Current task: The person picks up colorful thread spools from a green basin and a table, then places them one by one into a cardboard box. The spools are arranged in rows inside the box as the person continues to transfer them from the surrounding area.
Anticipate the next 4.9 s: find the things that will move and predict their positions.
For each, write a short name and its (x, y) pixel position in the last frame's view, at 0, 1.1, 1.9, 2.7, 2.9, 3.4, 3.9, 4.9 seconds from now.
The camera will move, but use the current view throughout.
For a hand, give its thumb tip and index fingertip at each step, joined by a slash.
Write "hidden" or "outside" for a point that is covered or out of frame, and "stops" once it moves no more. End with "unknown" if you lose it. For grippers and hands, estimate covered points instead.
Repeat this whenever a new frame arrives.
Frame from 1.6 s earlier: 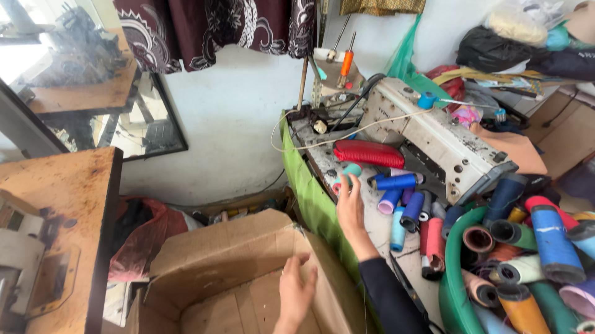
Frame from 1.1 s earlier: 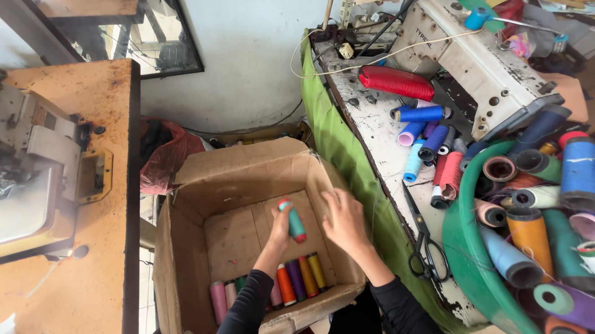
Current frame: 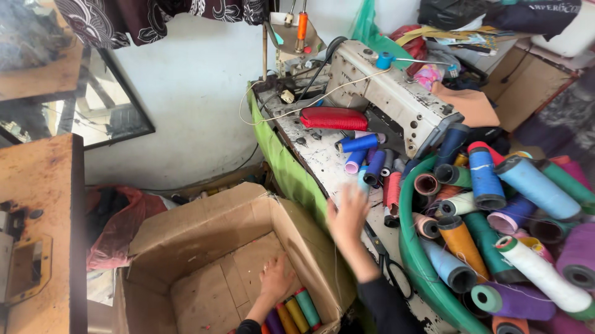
navy blue thread spool: (375, 167) (217, 280) outside (190, 310) (186, 306) (190, 303) (187, 312) hidden
left hand: (294, 275)/(285, 254) (224, 294)/(206, 278) outside (165, 331)/(144, 311) (163, 332)/(141, 310) (161, 331)/(140, 312) unknown
right hand: (330, 201)/(342, 187) (233, 279)/(232, 275) (198, 327)/(205, 327) (186, 318)/(194, 283) (188, 314)/(198, 284) (198, 301)/(205, 274) (188, 328)/(190, 304) (353, 196)/(362, 177)

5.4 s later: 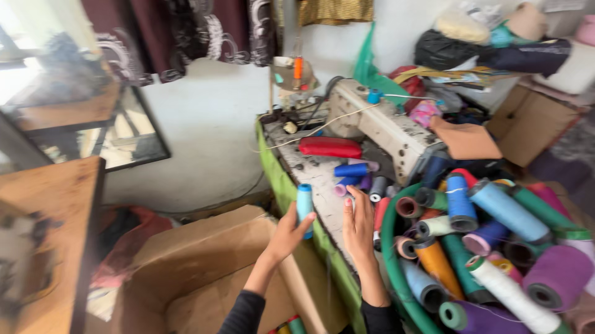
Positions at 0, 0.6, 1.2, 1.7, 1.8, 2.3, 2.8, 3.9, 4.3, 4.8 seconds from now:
light blue thread spool: (305, 208) (186, 265) (184, 307) (196, 331) (197, 331) (190, 323) (186, 331) stops
blue thread spool with pink core: (348, 184) (348, 184) (348, 184) (348, 184) (348, 184) (348, 184) (348, 184) (275, 241) (208, 273) (173, 305)
left hand: (314, 215)/(306, 211) (192, 256)/(203, 251) (162, 317)/(143, 307) outside/(143, 307) outside/(142, 306) outside/(147, 308) (174, 332)/(161, 304) (260, 261)/(251, 233) (205, 283)/(213, 273) (167, 316)/(184, 299)
right hand: (350, 200)/(349, 188) (216, 267)/(219, 277) (189, 298)/(201, 291) (212, 314)/(197, 310) (207, 313)/(198, 298) (195, 324)/(199, 301) (206, 295)/(212, 272) (299, 231)/(296, 227) (218, 285)/(216, 274) (212, 277)/(214, 285)

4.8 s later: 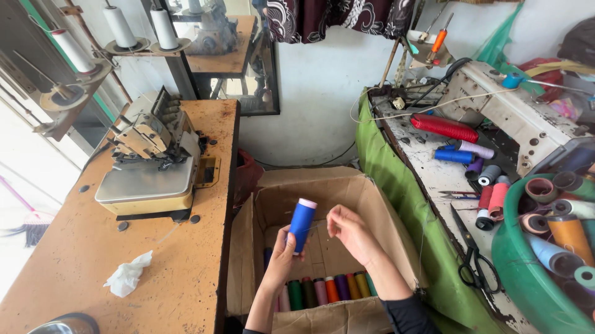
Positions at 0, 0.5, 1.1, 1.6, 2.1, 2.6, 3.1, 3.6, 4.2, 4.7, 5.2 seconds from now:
blue thread spool with pink core: (300, 225) (329, 256) (316, 248) (283, 229) (288, 255) (293, 249) (288, 260) hidden hidden (287, 256) (287, 256)
royal blue thread spool: (454, 156) (454, 156) (454, 156) (454, 156) (454, 156) (454, 156) (454, 156) (454, 156) (437, 161) (391, 161) (311, 244)
left hand: (291, 234)/(299, 228) (309, 254)/(320, 256) (308, 251)/(305, 249) (291, 243)/(277, 234) (258, 245)/(252, 222) (260, 249)/(255, 222) (260, 248)/(255, 222) (288, 235)/(280, 217) (354, 236)/(351, 211) (347, 213)/(344, 200) (259, 232)/(249, 217)
right hand: (334, 213)/(334, 219) (340, 206)/(343, 211) (328, 223)/(334, 225) (303, 236)/(307, 222) (286, 254)/(292, 232) (298, 253)/(287, 243) (286, 272)/(293, 244) (301, 237)/(309, 219) (441, 164)/(441, 158) (397, 162)/(390, 153) (304, 237)/(309, 242)

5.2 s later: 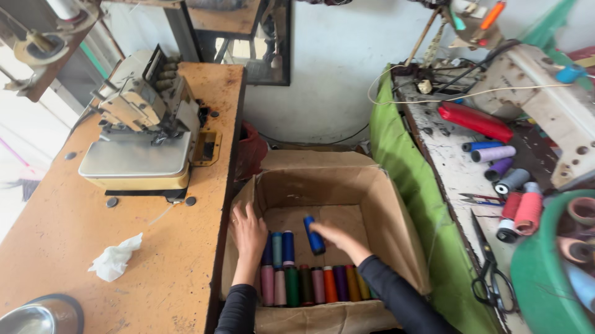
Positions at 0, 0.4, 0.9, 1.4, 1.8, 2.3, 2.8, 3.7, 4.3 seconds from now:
light blue thread spool: (277, 250) (277, 250) (277, 250) (277, 250) (277, 250) (277, 250) (277, 250) (275, 246) (325, 254)
royal blue thread spool: (314, 236) (305, 242) (304, 244) (300, 248) stops
blue thread spool with dark core: (483, 146) (483, 146) (483, 146) (483, 146) (483, 146) (487, 155) (445, 134) (248, 220) (283, 218)
left hand: (260, 218)/(250, 202) (254, 226)/(247, 207) (257, 231)/(249, 210) (258, 231)/(249, 211) (262, 228)/(256, 201) (340, 226)/(339, 202) (326, 218)/(320, 195) (253, 226)/(256, 222) (286, 228)/(278, 218)
right hand: (307, 226)/(311, 230) (299, 243)/(311, 231) (302, 243)/(313, 221) (295, 256)/(300, 227) (308, 214)/(317, 195) (458, 162)/(462, 152) (432, 144)/(447, 136) (274, 253)/(278, 230) (318, 245)/(326, 227)

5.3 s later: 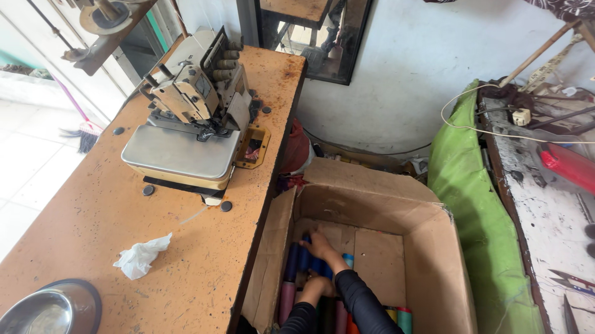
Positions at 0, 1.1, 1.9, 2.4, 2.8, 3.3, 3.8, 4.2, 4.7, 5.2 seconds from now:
light blue thread spool: (348, 262) (336, 270) (339, 261) (343, 273) stops
lavender thread spool: outside outside outside outside outside (553, 216) (446, 238) (387, 230) (345, 271) (348, 269)
left hand: (341, 299)/(323, 277) (317, 260)/(328, 245) (311, 259)/(325, 246) (348, 249)/(353, 227) (418, 258)/(424, 235) (414, 260)/(421, 237) (414, 246)/(412, 225) (367, 238)/(369, 230) (325, 279)/(338, 252) (328, 278)/(334, 254)
right hand: (296, 242)/(302, 227) (330, 267)/(341, 250) (329, 267)/(342, 242) (361, 238)/(370, 231) (554, 226)/(593, 217) (505, 221)/(529, 209) (471, 226)/(469, 221) (386, 224)/(399, 214) (340, 272)/(348, 246) (350, 262)/(364, 240)

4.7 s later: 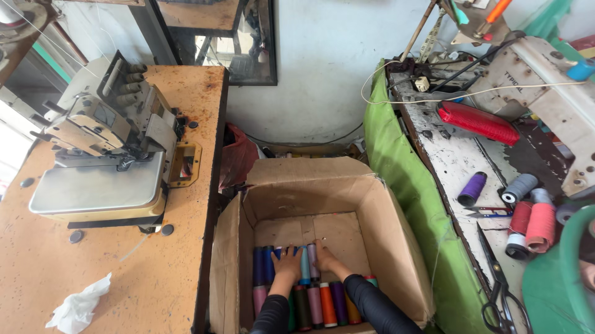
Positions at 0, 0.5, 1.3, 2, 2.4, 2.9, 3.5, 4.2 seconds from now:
purple thread spool: (472, 188) (472, 188) (409, 206) (330, 252) (323, 254) (331, 265) stops
gray thread spool: (519, 189) (519, 189) (519, 189) (519, 189) (519, 189) (519, 189) (429, 214) (333, 240)
left hand: (294, 273)/(302, 244) (298, 272)/(300, 247) (335, 249)/(330, 227) (301, 255)/(294, 239) (301, 252)/(297, 234) (329, 253)/(324, 235) (348, 258)/(345, 238) (328, 234)/(321, 220)
right hand: (309, 263)/(312, 236) (315, 251)/(324, 226) (428, 196)/(416, 196) (323, 263)/(330, 256) (320, 272)/(329, 262) (431, 196)/(448, 187) (497, 178)/(511, 170) (339, 250)/(346, 242)

